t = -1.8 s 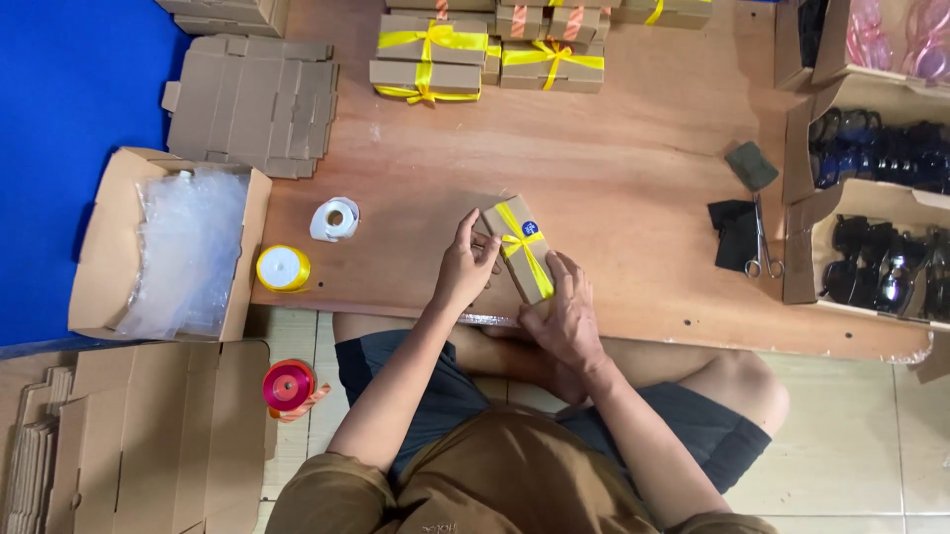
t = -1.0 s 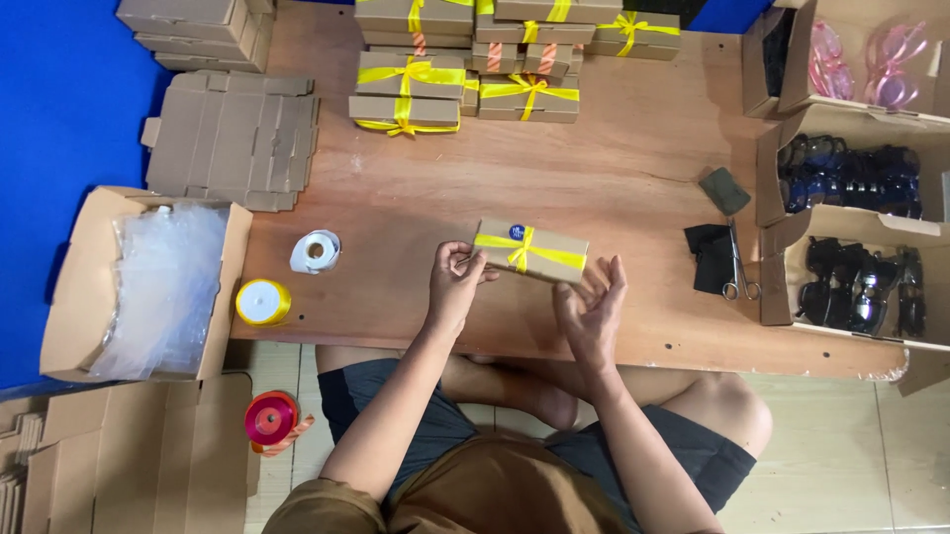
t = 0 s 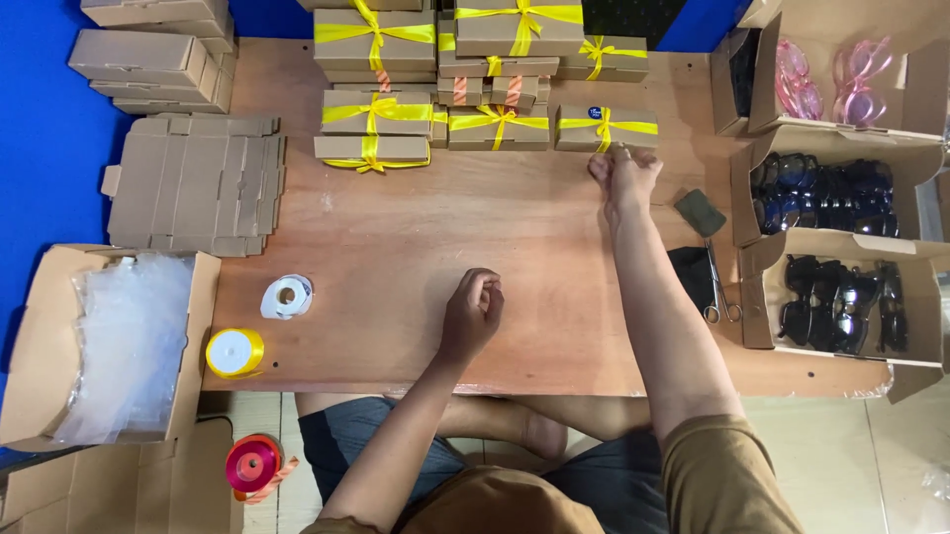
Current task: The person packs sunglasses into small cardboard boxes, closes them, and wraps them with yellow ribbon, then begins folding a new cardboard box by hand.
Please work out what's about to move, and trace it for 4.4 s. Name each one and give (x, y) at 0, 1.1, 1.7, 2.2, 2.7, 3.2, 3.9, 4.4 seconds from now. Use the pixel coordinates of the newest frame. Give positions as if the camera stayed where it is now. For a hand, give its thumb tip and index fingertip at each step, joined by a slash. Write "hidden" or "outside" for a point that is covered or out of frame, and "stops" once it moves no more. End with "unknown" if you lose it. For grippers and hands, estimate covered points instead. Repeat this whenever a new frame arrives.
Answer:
cardboard box with yellow ribbon and blue sticker: (606, 129) (604, 77) stops
left hand: (497, 288)/(498, 281) (502, 285)/(505, 281) (500, 281)/(502, 278) (419, 290)/(423, 286) (366, 253)/(363, 258) (261, 192)/(239, 193) (256, 194)/(245, 202) (251, 202)/(232, 192)
right hand: (622, 144)/(639, 152) (581, 124)/(596, 107) (506, 295)/(506, 287) (501, 296)/(500, 291) (504, 296)/(501, 291) (507, 295)/(502, 291) (506, 295)/(502, 292) (348, 236)/(348, 236)

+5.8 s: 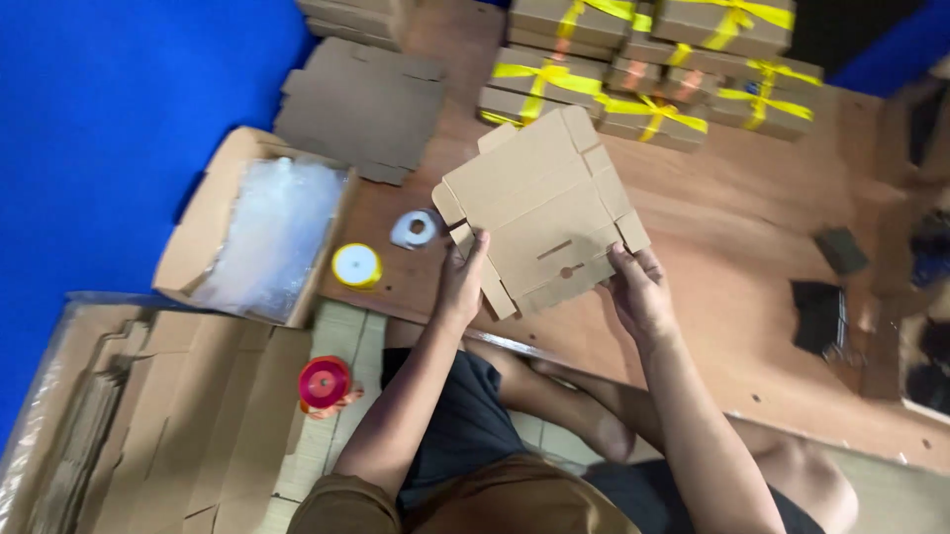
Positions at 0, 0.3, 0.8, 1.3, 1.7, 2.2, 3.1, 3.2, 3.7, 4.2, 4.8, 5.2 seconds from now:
foldable cardboard box blank: (540, 211) (590, 231) (617, 232) (604, 242) (640, 315) (638, 286) (660, 283) (657, 282) (654, 281) (669, 281) (662, 287) (657, 284)
left hand: (484, 231)/(484, 224) (530, 256)/(526, 253) (530, 267)/(519, 244) (534, 258)/(532, 250) (516, 222)/(560, 231) (562, 251)/(563, 220) (573, 254)/(581, 242) (574, 258)/(577, 241) (553, 233)/(581, 232) (583, 255)/(583, 236) (587, 260)/(581, 238) (581, 253)/(580, 216)
right hand: (618, 250)/(616, 235) (641, 278)/(654, 260) (622, 298)/(653, 267) (645, 295)/(666, 272) (699, 304)/(719, 261) (676, 284)/(696, 267) (700, 275)/(727, 275) (698, 275)/(727, 270) (693, 278)/(720, 267) (696, 281)/(700, 267) (718, 287)/(707, 250) (688, 282)/(699, 254)

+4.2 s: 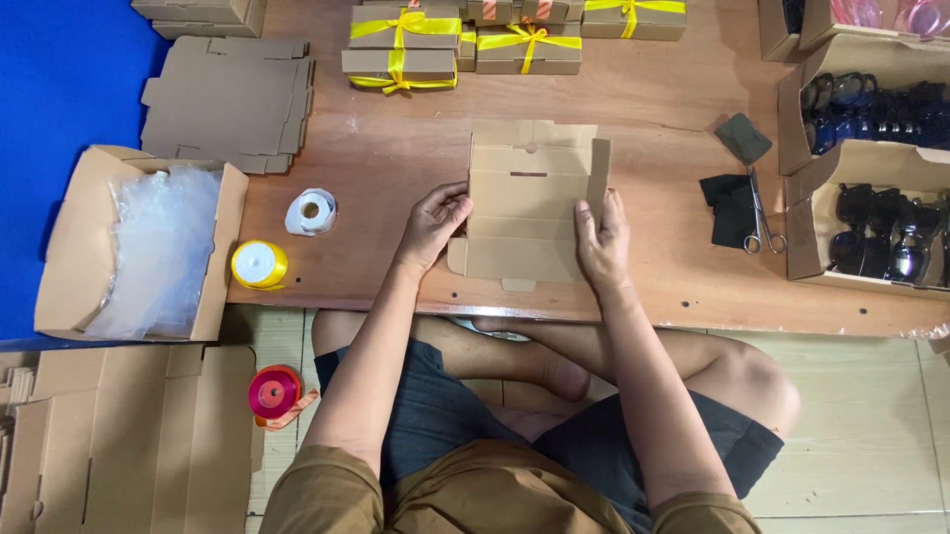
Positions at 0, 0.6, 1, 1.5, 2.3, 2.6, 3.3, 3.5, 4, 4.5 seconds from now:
foldable cardboard box blank: (530, 205) (519, 210) (518, 211) (514, 221) (520, 238) (518, 240) (517, 249) (515, 251) stops
left hand: (471, 205)/(469, 186) (476, 209)/(467, 189) (467, 203)/(456, 166) (459, 202)/(465, 173) (468, 205)/(474, 197) (468, 205)/(473, 196) (472, 204)/(471, 187) (473, 203)/(472, 190) (473, 203)/(472, 186) (485, 219)/(484, 200)
right hand: (580, 203)/(581, 189) (591, 202)/(575, 168) (573, 206)/(575, 176) (581, 204)/(573, 189) (584, 202)/(567, 201) (580, 205)/(567, 203) (575, 205)/(573, 200) (573, 207)/(573, 203) (580, 208)/(576, 196) (573, 212)/(577, 194)

